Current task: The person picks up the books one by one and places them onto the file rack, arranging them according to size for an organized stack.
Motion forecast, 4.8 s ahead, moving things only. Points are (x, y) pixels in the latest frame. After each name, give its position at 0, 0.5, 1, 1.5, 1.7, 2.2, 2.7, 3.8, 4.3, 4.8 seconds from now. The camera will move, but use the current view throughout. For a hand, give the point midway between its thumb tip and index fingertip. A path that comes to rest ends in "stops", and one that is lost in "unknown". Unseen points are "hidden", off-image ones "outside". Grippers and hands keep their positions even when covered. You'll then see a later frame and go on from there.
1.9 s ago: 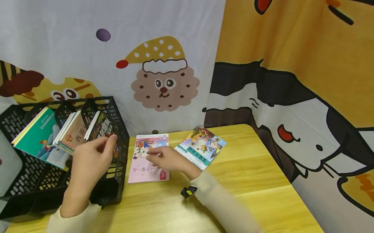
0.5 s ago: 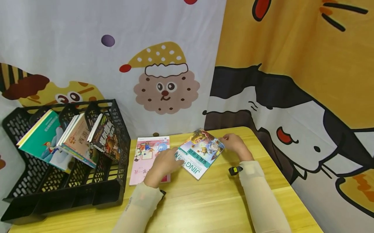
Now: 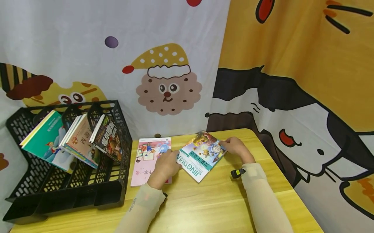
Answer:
white and teal JINGDIAN book: (202, 156) (202, 156) (203, 142) (188, 137) (183, 135) (179, 145) (175, 138) (172, 142) (166, 144) (159, 145)
left hand: (182, 161) (180, 161) (175, 155) (168, 140) (159, 135) (157, 139) (152, 137) (155, 131) (154, 130) (147, 133)
right hand: (224, 144) (221, 142) (222, 129) (212, 133) (210, 136) (205, 139) (202, 134) (186, 144) (182, 147) (180, 151)

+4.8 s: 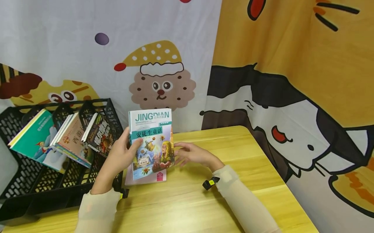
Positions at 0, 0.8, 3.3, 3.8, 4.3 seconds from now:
white and teal JINGDIAN book: (151, 143) (122, 150) hidden hidden (8, 139)
left hand: (140, 131) (107, 144) unknown
right hand: (174, 149) (155, 164) (114, 164) stops

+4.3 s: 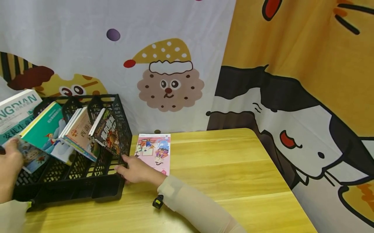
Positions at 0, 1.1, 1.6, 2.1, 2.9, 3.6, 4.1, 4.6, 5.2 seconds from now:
white and teal JINGDIAN book: (19, 129) (22, 137) (21, 137) (19, 140) stops
pink storybook: (152, 155) (152, 155) (152, 155) (152, 155) (152, 155) (152, 155) (151, 158) (151, 158) (160, 154)
left hand: (1, 138) (13, 147) outside (22, 143) (144, 131) (145, 145) (141, 150) (140, 150) (148, 153)
right hand: (119, 161) (119, 162) (119, 164) (132, 165) (167, 146) (169, 154) (167, 153) (167, 154) (167, 148)

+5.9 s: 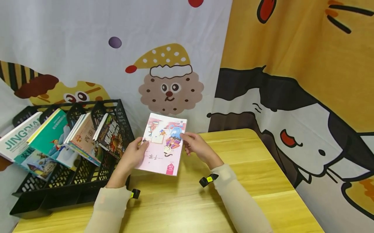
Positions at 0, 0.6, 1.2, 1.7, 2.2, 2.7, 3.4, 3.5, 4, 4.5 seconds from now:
pink storybook: (162, 144) (171, 146) (166, 152) (170, 150) (164, 143) (166, 162) (163, 144) (163, 146) (166, 149) (167, 151)
left hand: (149, 141) (155, 144) (147, 145) (144, 140) (138, 138) (143, 142) (151, 138) (151, 137) (155, 140) (157, 142)
right hand: (179, 138) (185, 133) (188, 139) (186, 141) (185, 139) (180, 153) (178, 144) (177, 145) (179, 136) (178, 138)

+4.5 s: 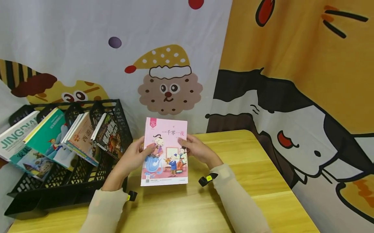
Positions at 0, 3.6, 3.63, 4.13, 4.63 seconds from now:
pink storybook: (165, 151) (22, 137) (23, 136) (27, 140) (25, 142)
left hand: (156, 142) (17, 150) (17, 150) (27, 154) (32, 161)
right hand: (177, 138) (119, 165) stops

